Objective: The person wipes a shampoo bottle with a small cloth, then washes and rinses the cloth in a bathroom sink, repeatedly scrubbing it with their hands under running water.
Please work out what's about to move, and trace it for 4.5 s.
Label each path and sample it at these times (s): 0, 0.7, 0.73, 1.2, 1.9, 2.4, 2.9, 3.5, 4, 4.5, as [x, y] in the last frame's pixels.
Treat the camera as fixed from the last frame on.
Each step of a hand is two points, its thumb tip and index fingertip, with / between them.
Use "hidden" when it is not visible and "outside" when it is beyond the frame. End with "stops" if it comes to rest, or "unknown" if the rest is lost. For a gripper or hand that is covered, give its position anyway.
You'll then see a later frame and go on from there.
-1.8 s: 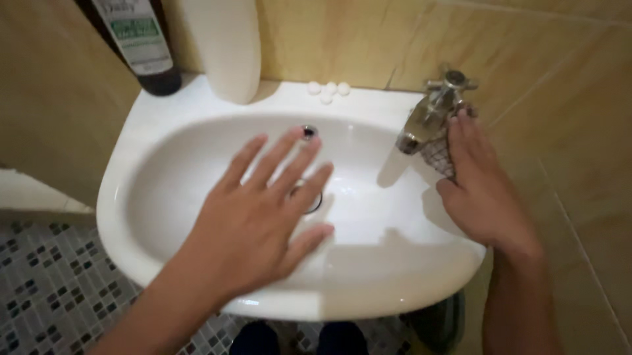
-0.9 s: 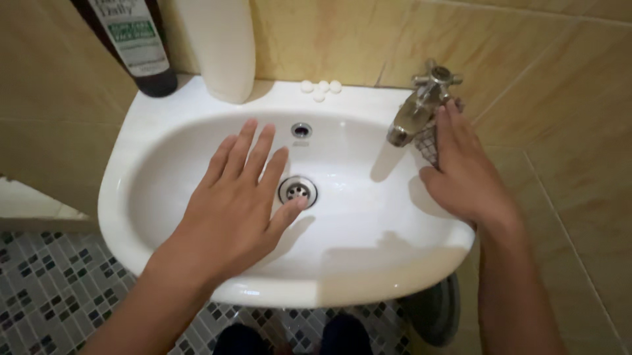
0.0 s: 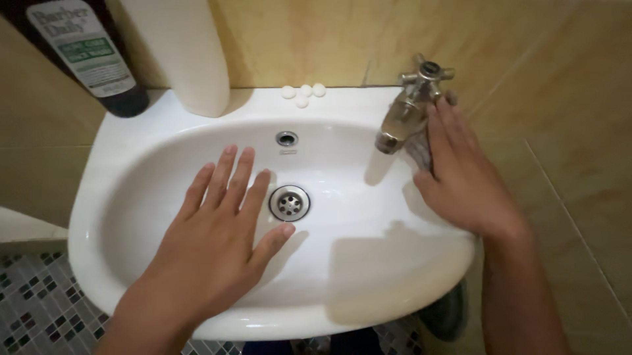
small checkered cloth: [421, 148] [435, 139] [435, 142] [433, 148] [435, 145] [426, 161] [420, 152] [419, 156] [428, 159] [426, 158]
left hand: [286, 229]/[261, 173] [285, 225]/[259, 177] [285, 226]/[259, 177] [290, 226]/[260, 178] [283, 232]/[254, 185] [283, 237]/[258, 177] [313, 257]/[265, 169] [299, 257]/[256, 183] [294, 250]/[256, 179] [294, 247]/[254, 178]
right hand: [419, 174]/[436, 106] [421, 175]/[448, 101] [423, 176]/[451, 102] [422, 187]/[441, 110] [422, 179]/[440, 104] [419, 189]/[442, 125] [420, 182]/[441, 117] [417, 190]/[439, 120] [420, 186]/[445, 118] [419, 194]/[447, 125]

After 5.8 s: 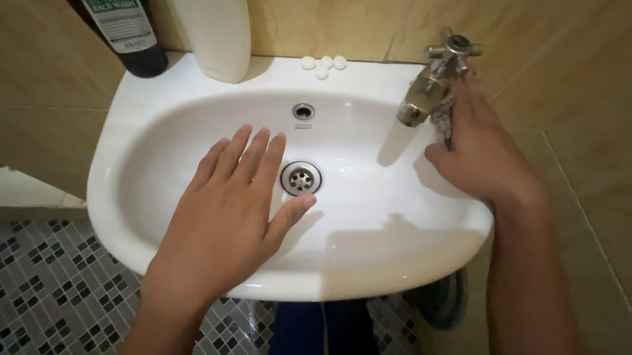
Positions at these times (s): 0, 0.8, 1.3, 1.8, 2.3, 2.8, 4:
small checkered cloth: [443, 120] [448, 130] [448, 136] [446, 135] [440, 140] [440, 140] [453, 124]
left hand: [309, 198]/[275, 137] [308, 201]/[274, 142] [300, 198]/[269, 153] [300, 205]/[269, 159] [303, 207]/[270, 159] [303, 207]/[273, 159] [302, 204]/[262, 162]
right hand: [433, 148]/[459, 75] [437, 156]/[467, 89] [444, 166]/[470, 102] [444, 164]/[468, 103] [442, 170]/[461, 109] [441, 170]/[466, 110] [443, 159]/[482, 97]

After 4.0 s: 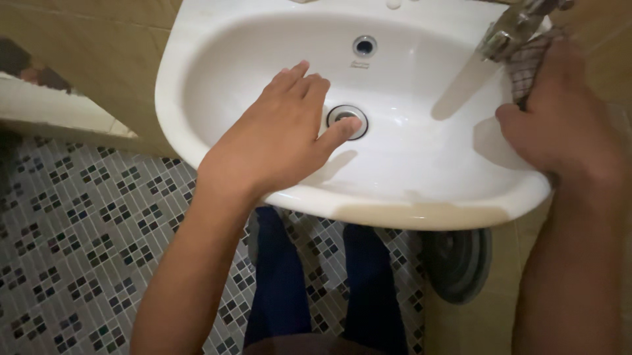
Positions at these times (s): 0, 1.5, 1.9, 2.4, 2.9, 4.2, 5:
small checkered cloth: [526, 67] [514, 81] [519, 95] [523, 96] [518, 86] [520, 111] [426, 206]
left hand: [356, 122]/[315, 82] [349, 115]/[327, 62] [350, 116]/[329, 64] [350, 120]/[329, 67] [350, 129]/[331, 71] [358, 128]/[339, 73] [348, 142]/[331, 79]
right hand: [507, 107]/[570, 36] [513, 119]/[548, 52] [533, 139]/[553, 75] [539, 137]/[560, 72] [514, 126]/[545, 47] [514, 162]/[555, 88] [354, 201]/[364, 168]

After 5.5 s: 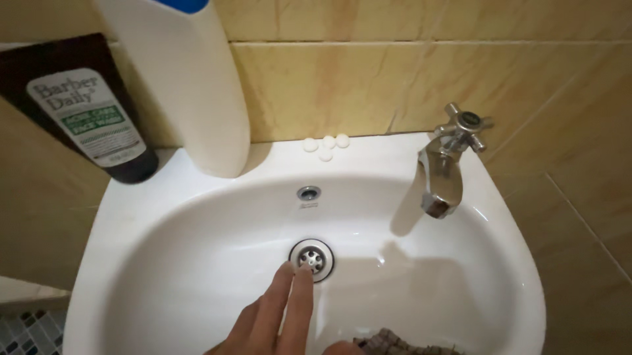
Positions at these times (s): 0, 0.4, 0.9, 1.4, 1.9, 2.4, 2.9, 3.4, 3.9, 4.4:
small checkered cloth: [395, 345] outside outside outside outside [164, 322] [154, 305] outside outside [187, 304]
left hand: [340, 333]/[298, 273] outside outside/[325, 342] outside outside outside/[111, 273] [152, 347]/[88, 274] outside outside [201, 316]/[160, 260]
right hand: [364, 321]/[361, 284] [409, 312]/[401, 265] [485, 286]/[502, 213] [465, 234]/[479, 167] [475, 229]/[476, 169] [472, 228]/[474, 167] [469, 225]/[468, 162] [468, 230]/[466, 163] [468, 225]/[466, 162] [467, 225]/[465, 161]

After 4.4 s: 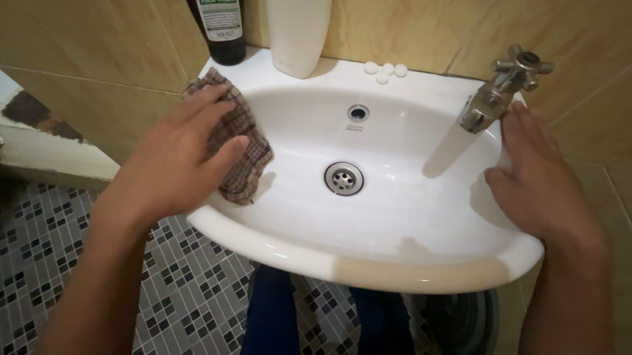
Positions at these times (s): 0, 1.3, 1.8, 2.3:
small checkered cloth: [233, 136] [236, 144] [238, 145] [218, 155]
left hand: [240, 142]/[224, 103] [237, 112]/[211, 83] [233, 116]/[215, 81] [228, 169]/[192, 106]

